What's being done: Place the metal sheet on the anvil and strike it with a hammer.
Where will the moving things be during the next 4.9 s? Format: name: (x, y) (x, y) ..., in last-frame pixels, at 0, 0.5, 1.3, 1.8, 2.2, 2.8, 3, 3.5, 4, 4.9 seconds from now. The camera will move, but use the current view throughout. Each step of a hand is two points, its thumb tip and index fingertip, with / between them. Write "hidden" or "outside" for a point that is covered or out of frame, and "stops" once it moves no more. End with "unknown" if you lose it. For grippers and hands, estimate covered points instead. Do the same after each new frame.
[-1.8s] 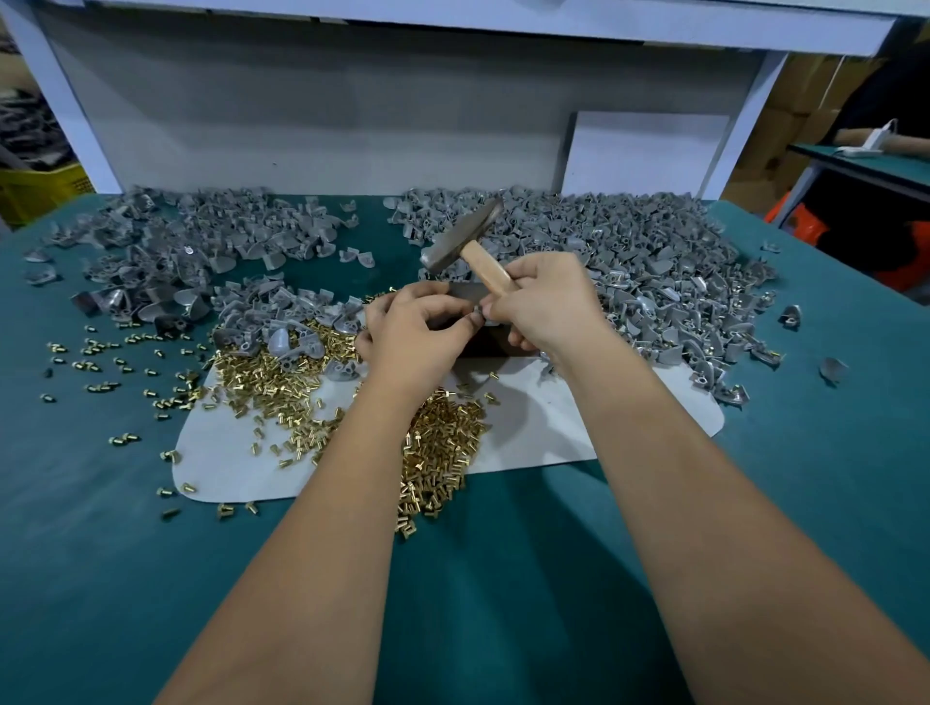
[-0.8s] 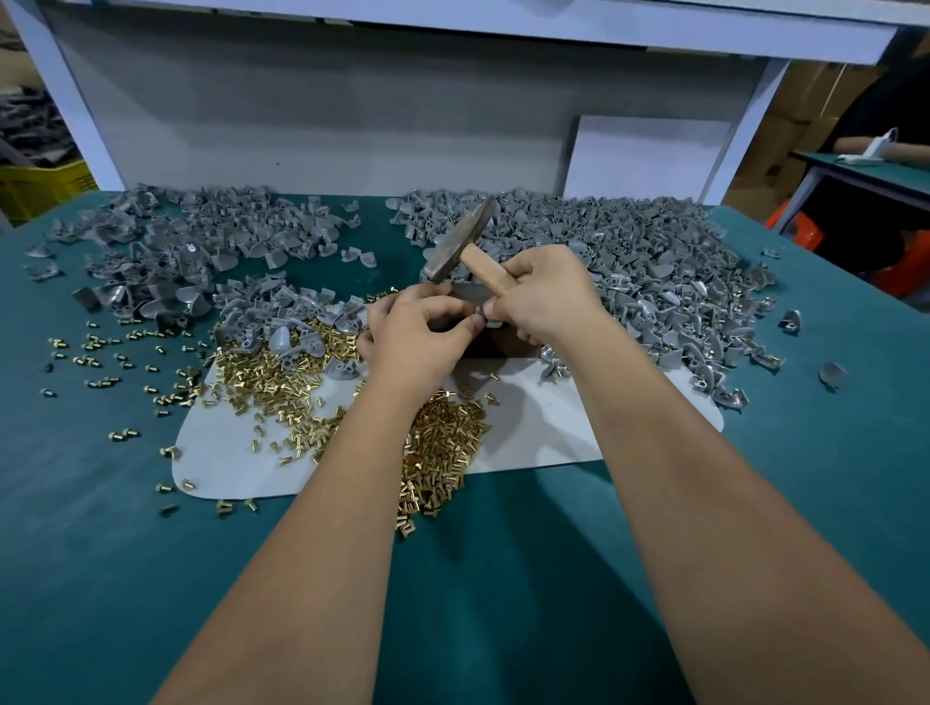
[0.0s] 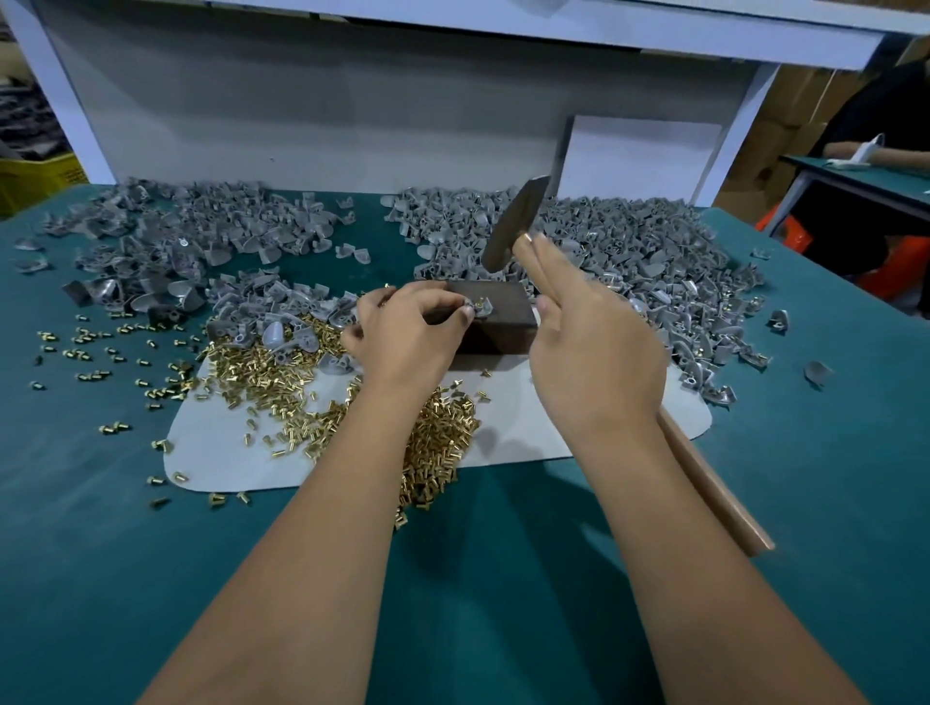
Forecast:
wooden-handled hammer: (532, 262) (530, 225) (572, 245) (571, 320) (591, 353) stops
left hand: (472, 298)/(473, 302) (472, 300)/(471, 306) (465, 298)/(470, 304) (461, 298)/(466, 310) (475, 298)/(480, 303) (454, 296)/(474, 285) (450, 296)/(472, 285) (333, 327)/(344, 280) (324, 332)/(341, 318) (379, 279)/(387, 268)
right hand: (552, 292)/(534, 219) (553, 272)/(520, 194) (591, 273)/(573, 231) (582, 327)/(577, 332) (495, 303)/(496, 276) (552, 248)/(578, 217) (521, 289)/(559, 236) (424, 333)/(406, 332) (384, 377)/(382, 375) (472, 297)/(466, 299)

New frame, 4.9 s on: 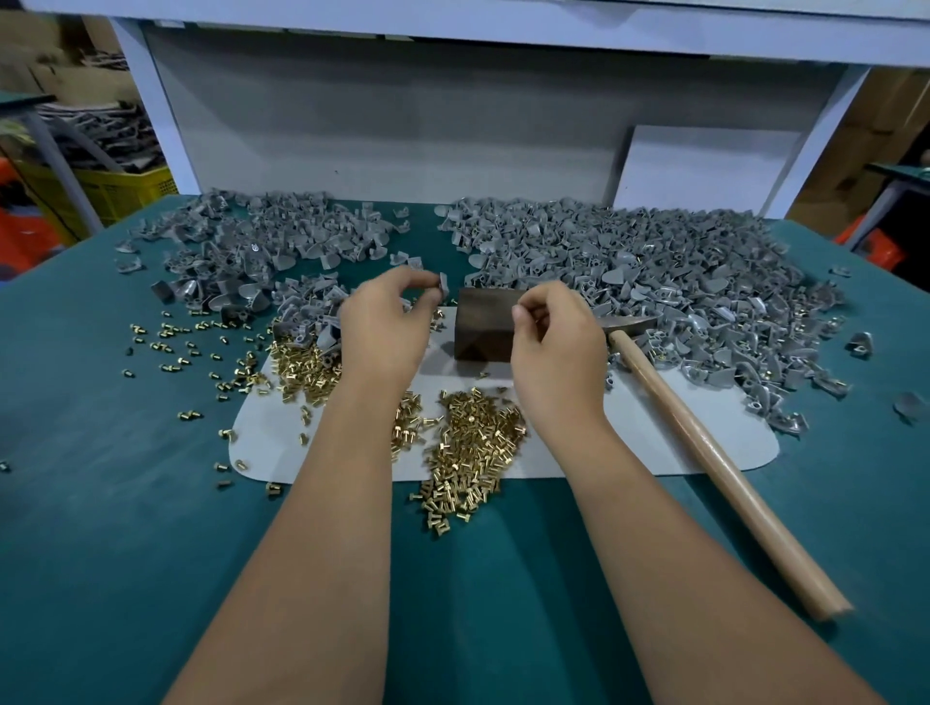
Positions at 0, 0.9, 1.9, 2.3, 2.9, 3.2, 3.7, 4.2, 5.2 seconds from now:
small gray metal sheet piece: (442, 283) (512, 316) stops
left hand: (432, 287)/(440, 276) (499, 309)/(504, 284) (484, 291)/(487, 287) (478, 290)/(496, 288) (498, 305)/(501, 301) (497, 306)/(500, 303) (501, 305)/(501, 301) (499, 304)/(502, 302) (501, 304)/(507, 306)
right hand: (523, 308)/(517, 310) (555, 293)/(543, 282) (528, 301)/(525, 294) (515, 299)/(510, 298) (513, 303)/(506, 304) (510, 303)/(506, 309) (509, 303)/(506, 310) (532, 292)/(513, 301) (513, 303)/(512, 309)

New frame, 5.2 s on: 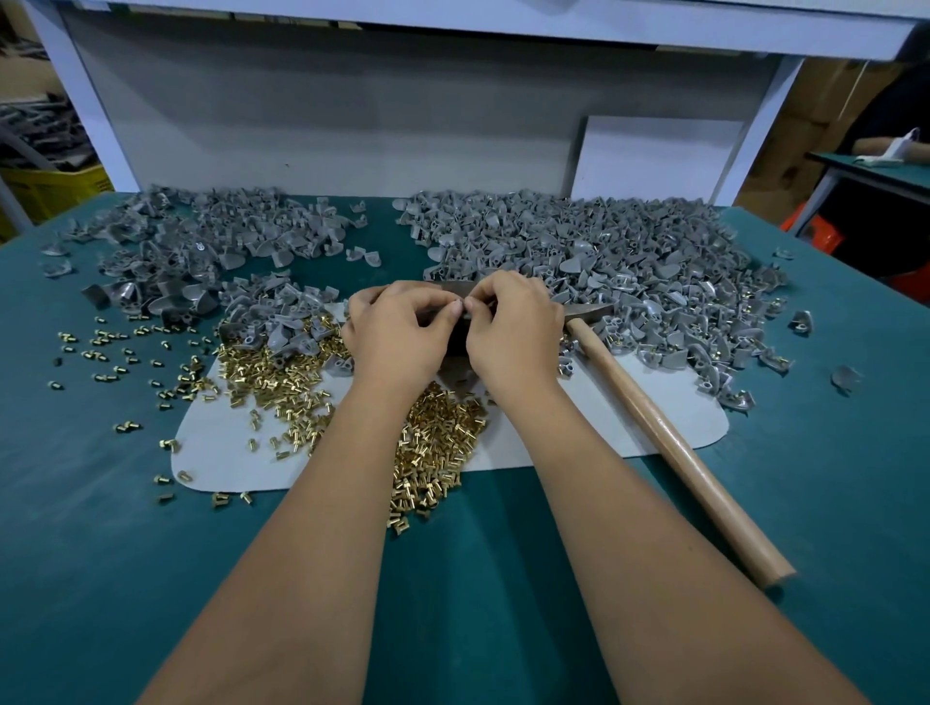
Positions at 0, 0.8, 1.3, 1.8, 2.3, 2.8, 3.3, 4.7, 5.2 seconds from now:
wooden-handled hammer: (599, 353) (599, 353) (599, 353) (599, 353) (599, 353) (599, 353) (590, 336) (524, 246) (513, 279)
right hand: (470, 294)/(469, 300) (494, 270)/(480, 295) (473, 291)/(469, 297) (474, 292)/(470, 301) (476, 294)/(471, 304) (498, 274)/(486, 268) (596, 347)/(622, 348) (559, 288)/(525, 202) (555, 316)/(502, 243)

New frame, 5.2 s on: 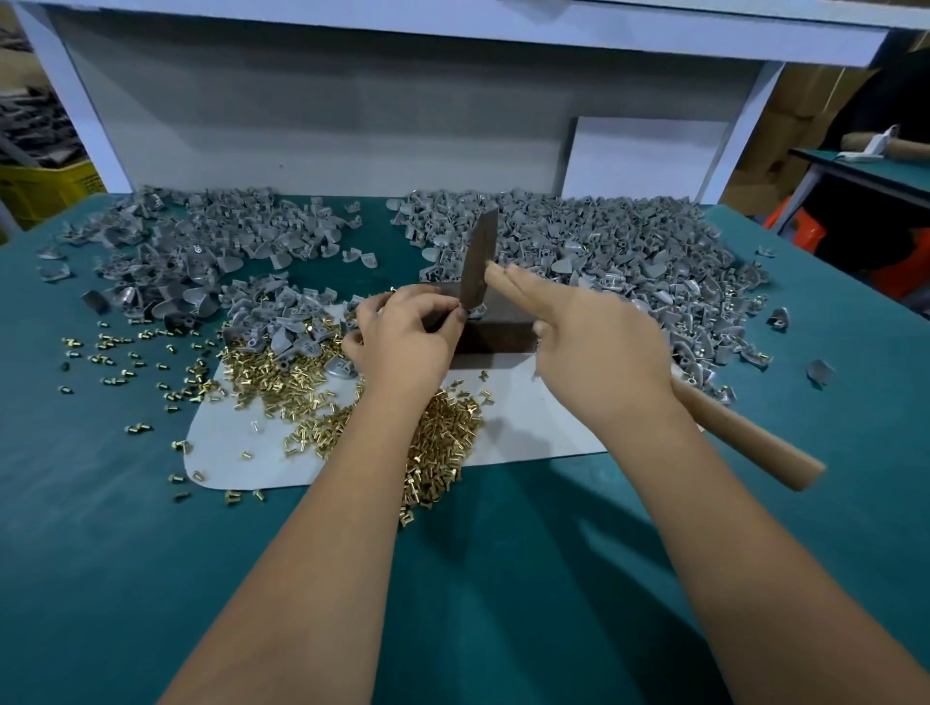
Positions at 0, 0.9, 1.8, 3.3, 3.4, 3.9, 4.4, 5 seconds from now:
wooden-handled hammer: (509, 286) (587, 329) (602, 349) (581, 266) (548, 265) (520, 238) (509, 251) (584, 288)
right hand: (548, 319)/(497, 250) (595, 322)/(611, 321) (479, 294)/(476, 302) (601, 297)/(593, 246) (572, 290)/(548, 227) (553, 290)/(513, 210) (542, 312)/(510, 232) (603, 334)/(610, 264)

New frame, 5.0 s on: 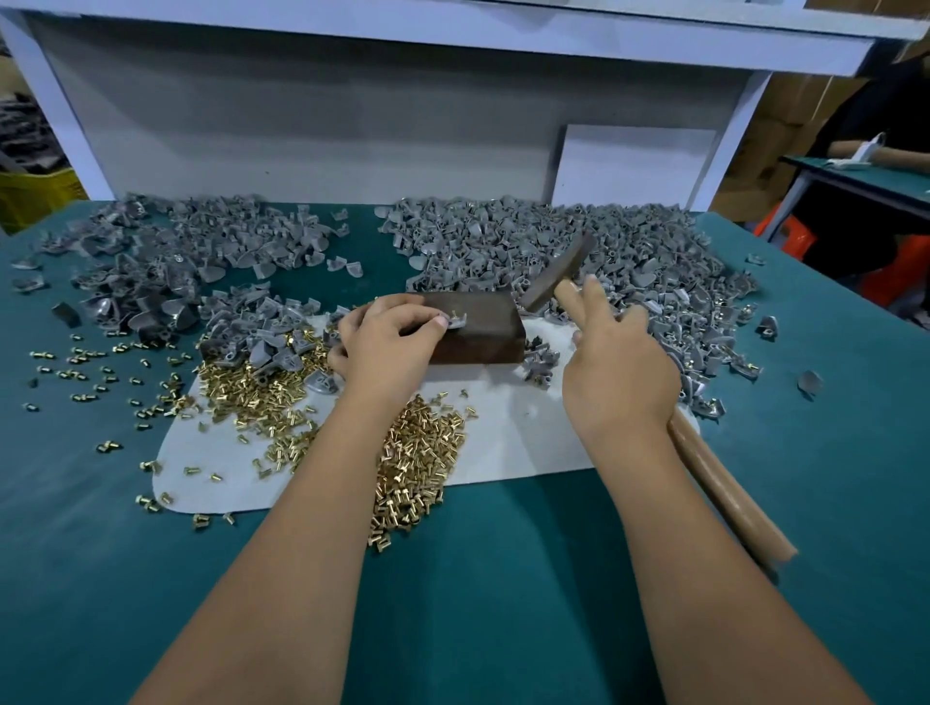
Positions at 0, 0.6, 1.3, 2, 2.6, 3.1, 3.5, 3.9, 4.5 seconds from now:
wooden-handled hammer: (570, 299) (625, 407) (625, 407) (625, 407) (572, 331) (484, 250) (477, 285) (491, 249) (569, 301)
right hand: (590, 345)/(597, 274) (499, 313)/(494, 308) (456, 300)/(460, 299) (498, 305)/(499, 299) (587, 356)/(606, 344) (521, 291)/(474, 217) (522, 312)/(463, 255) (530, 298)/(486, 218) (585, 338)/(584, 286)

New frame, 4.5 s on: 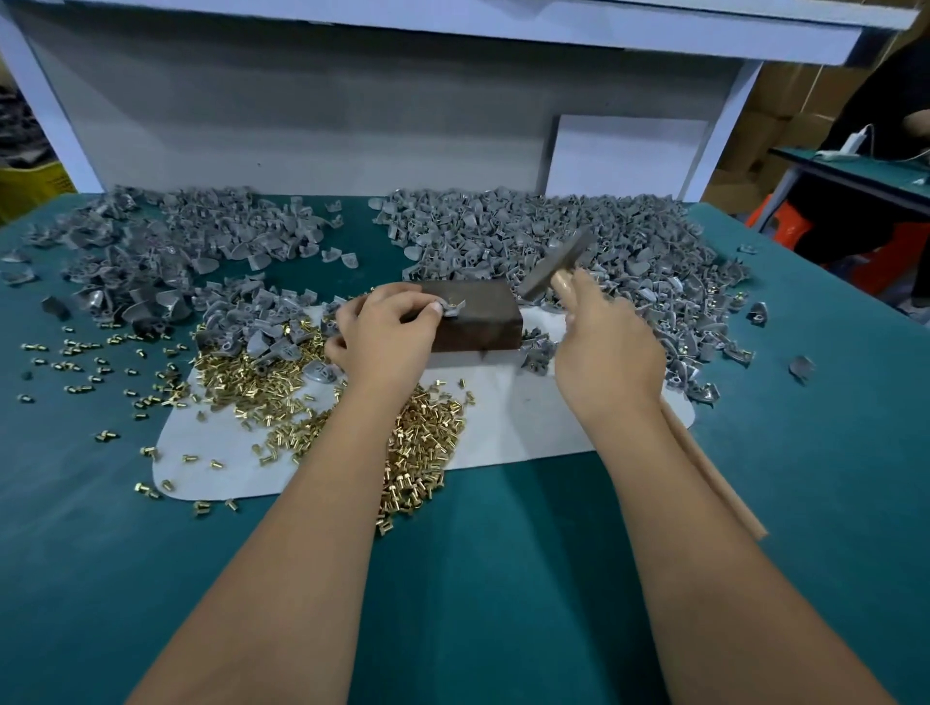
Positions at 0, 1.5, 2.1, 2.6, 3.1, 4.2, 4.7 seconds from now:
wooden-handled hammer: (565, 288) (575, 353) (575, 353) (575, 353) (564, 328) (498, 269) (504, 245)
right hand: (581, 325)/(580, 273) (463, 283)/(462, 287) (468, 291)/(461, 301) (506, 278)/(500, 274) (581, 351)/(600, 340) (519, 290)/(493, 238) (530, 281)/(498, 220)

